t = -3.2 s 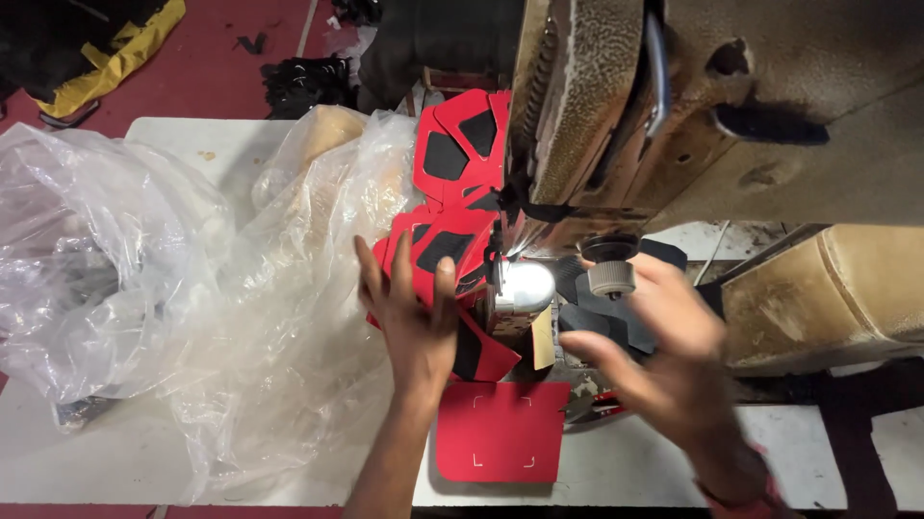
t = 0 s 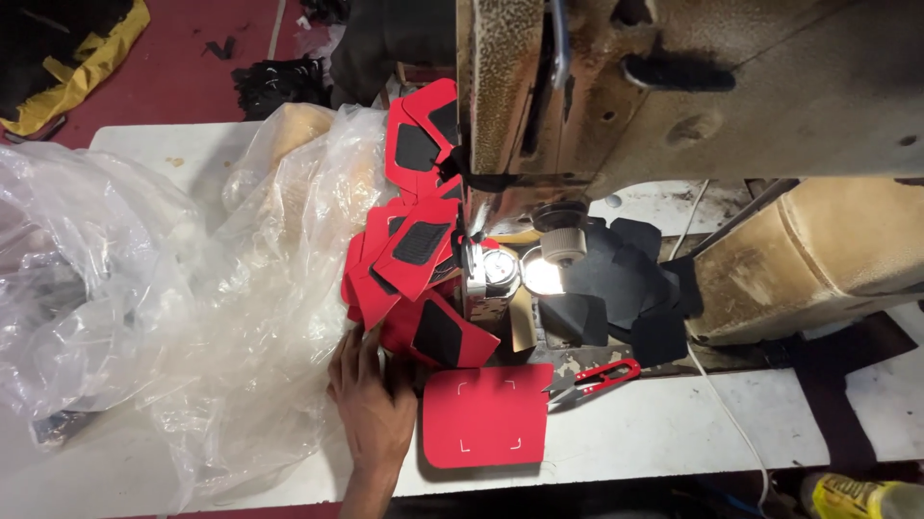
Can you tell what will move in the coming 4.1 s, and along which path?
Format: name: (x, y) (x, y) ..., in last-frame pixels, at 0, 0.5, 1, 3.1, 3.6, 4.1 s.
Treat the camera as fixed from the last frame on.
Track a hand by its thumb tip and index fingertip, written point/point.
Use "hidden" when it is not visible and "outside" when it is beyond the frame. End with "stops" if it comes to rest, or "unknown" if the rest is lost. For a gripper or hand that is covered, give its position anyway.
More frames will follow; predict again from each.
yellow-labelled plastic bottle: hidden (769, 428) (747, 387) hidden hidden hidden
left hand: (406, 366)/(383, 323) (508, 491)/(508, 481) unknown

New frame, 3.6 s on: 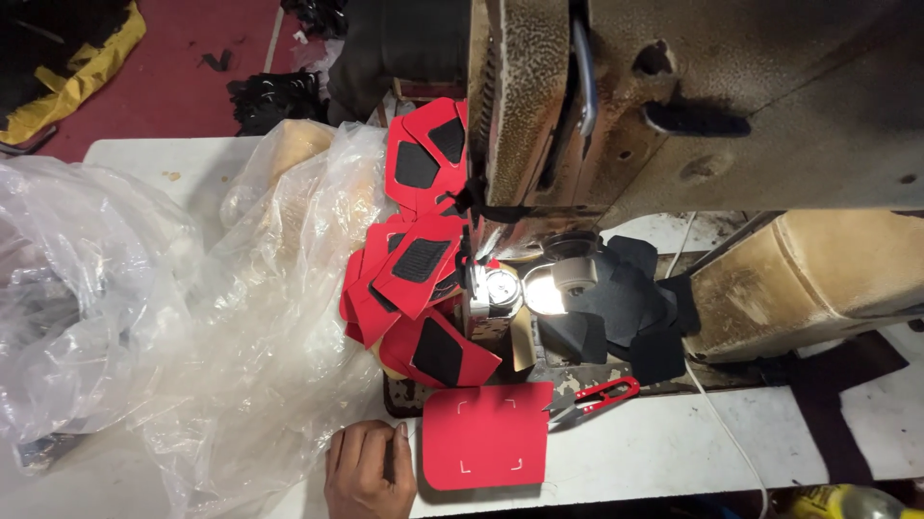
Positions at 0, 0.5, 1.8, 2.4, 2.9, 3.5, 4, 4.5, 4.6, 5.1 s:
red thread snips: (595, 399) (595, 399) (569, 402) (573, 422) (656, 422) stops
black fabric patch: (575, 336) (575, 336) (575, 336) (575, 336) (575, 336) (575, 336) (575, 336) (575, 336) (565, 319) (570, 320)
left hand: (397, 432)/(397, 440) (397, 434)/(394, 440) (421, 440)/(410, 426) (460, 436)/(424, 398) (448, 434)/(424, 393) (559, 462)/(578, 434) unknown

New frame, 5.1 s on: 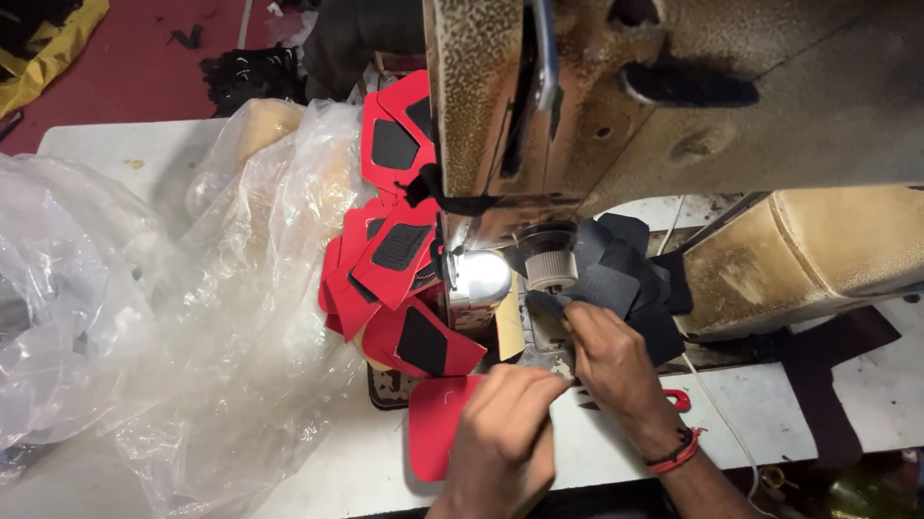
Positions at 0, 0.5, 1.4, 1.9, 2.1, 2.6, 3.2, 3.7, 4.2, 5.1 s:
red fabric panel with corner marks: (455, 422) (455, 422) (455, 422) (455, 422) (455, 422) (455, 422) (455, 422) (455, 422) (455, 422) (474, 425)
black fabric patch: (553, 306) (559, 307) (567, 311) (572, 310) (588, 294) (592, 299) (515, 390) (495, 429) (524, 398) (551, 383)
left hand: (545, 419)/(569, 383) (561, 329)/(551, 324) (562, 335)/(545, 316) (554, 342)/(549, 311) (557, 345)/(555, 317) (561, 337)/(562, 313) (505, 398)/(501, 366) (415, 399)/(435, 405) unknown
right hand: (574, 330)/(566, 314) (581, 336)/(573, 312) (587, 322)/(567, 320) (590, 320)/(586, 317) (607, 292)/(602, 299) (609, 339)/(605, 316) (543, 414)/(537, 375) (530, 434)/(512, 418) (554, 415)/(552, 352) (609, 421)/(579, 397)

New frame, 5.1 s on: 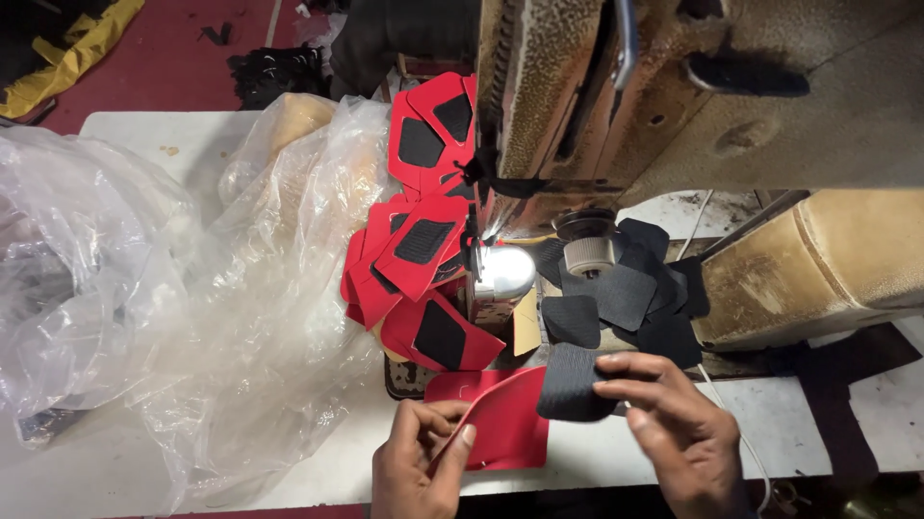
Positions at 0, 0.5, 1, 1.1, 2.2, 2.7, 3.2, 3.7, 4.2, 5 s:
red fabric panel with corner marks: (500, 418) (494, 417) (504, 417) (504, 423) (526, 424) (523, 423) (520, 424) (512, 428) (462, 359) (446, 315)
black fabric patch: (576, 383) (570, 431) (519, 435) (516, 435) (526, 431) (523, 429) (521, 430) (508, 430) (465, 357) (451, 315)
left hand: (464, 436)/(446, 439) (479, 435)/(489, 406) (501, 439)/(487, 404) (496, 437)/(480, 400) (509, 442)/(462, 379) (506, 440)/(477, 398) (506, 440)/(499, 416) (489, 453)/(492, 411) (442, 367)/(454, 329) (438, 304)/(446, 282)
right hand: (631, 425)/(602, 399) (597, 445)/(593, 370) (551, 435)/(549, 404) (550, 429)/(570, 372) (564, 433)/(557, 362) (559, 427)/(556, 382) (558, 427)/(554, 383) (545, 433)/(543, 382) (514, 366)/(551, 267) (494, 328)/(469, 327)

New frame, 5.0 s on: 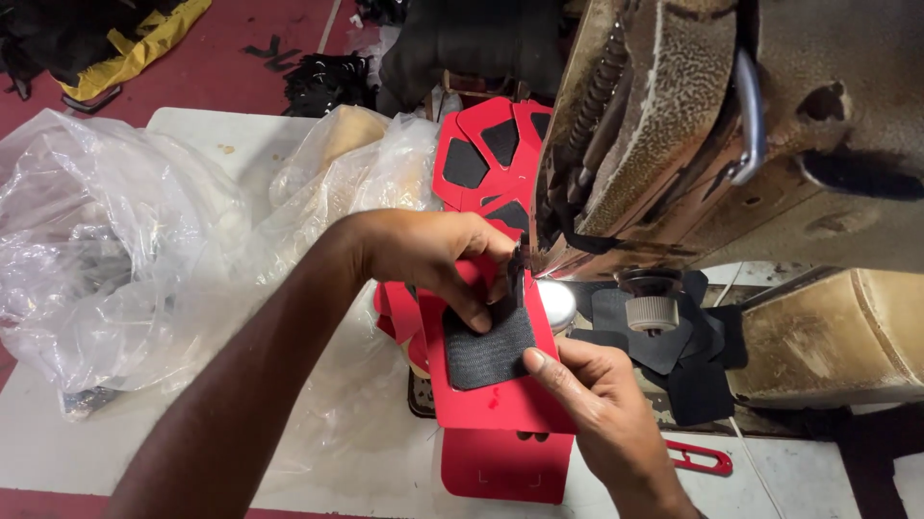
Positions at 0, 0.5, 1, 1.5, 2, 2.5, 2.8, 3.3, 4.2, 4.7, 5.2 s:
red fabric panel with corner marks: (491, 346) (488, 331) (479, 316) (482, 299) (474, 306) (479, 320) (477, 310) (478, 288) (473, 315) (471, 301) (467, 295)
black fabric patch: (488, 343) (485, 328) (478, 312) (482, 296) (471, 303) (479, 317) (479, 307) (479, 285) (473, 314) (471, 299) (468, 292)
left hand: (476, 331)/(487, 309) (476, 312)/(492, 293) (472, 297)/(493, 282) (473, 281)/(489, 265) (454, 289)/(480, 280) (456, 332)/(474, 296) (448, 331)/(469, 283) (456, 306)/(474, 267) (491, 361)/(473, 327) (460, 314)/(437, 206) (458, 305)/(469, 272)
right hand: (530, 361)/(504, 356) (518, 358)/(499, 345) (511, 347)/(488, 346) (513, 351)/(495, 367) (539, 344)/(519, 349) (521, 388)/(537, 350) (528, 379)/(526, 346) (525, 376)/(528, 326) (511, 398)/(521, 362) (508, 379)/(517, 351) (520, 361)/(517, 332)

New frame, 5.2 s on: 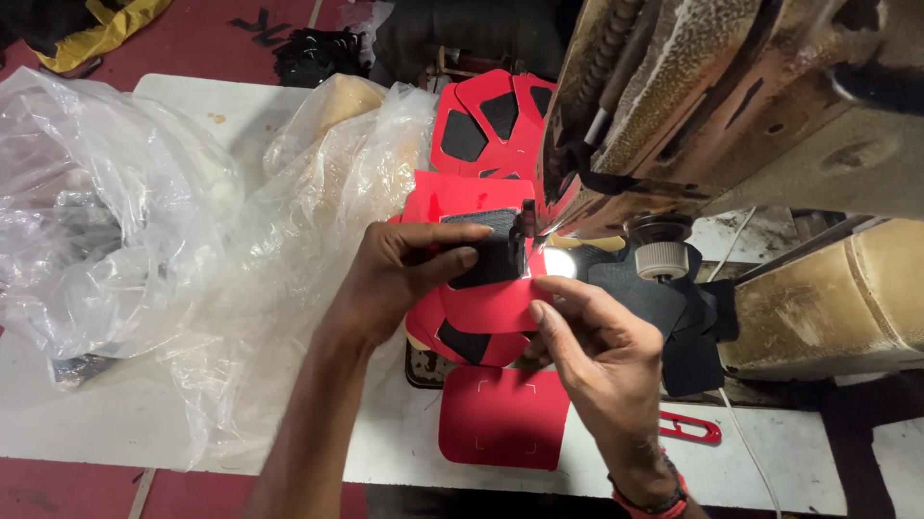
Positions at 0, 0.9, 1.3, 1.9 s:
left hand: (471, 262)/(482, 229) (479, 309)/(459, 259) (481, 298)/(480, 269) (481, 286)/(481, 258)
right hand: (535, 315)/(531, 287) (551, 316)/(552, 277) (559, 294)/(556, 266) (560, 275)/(557, 255)

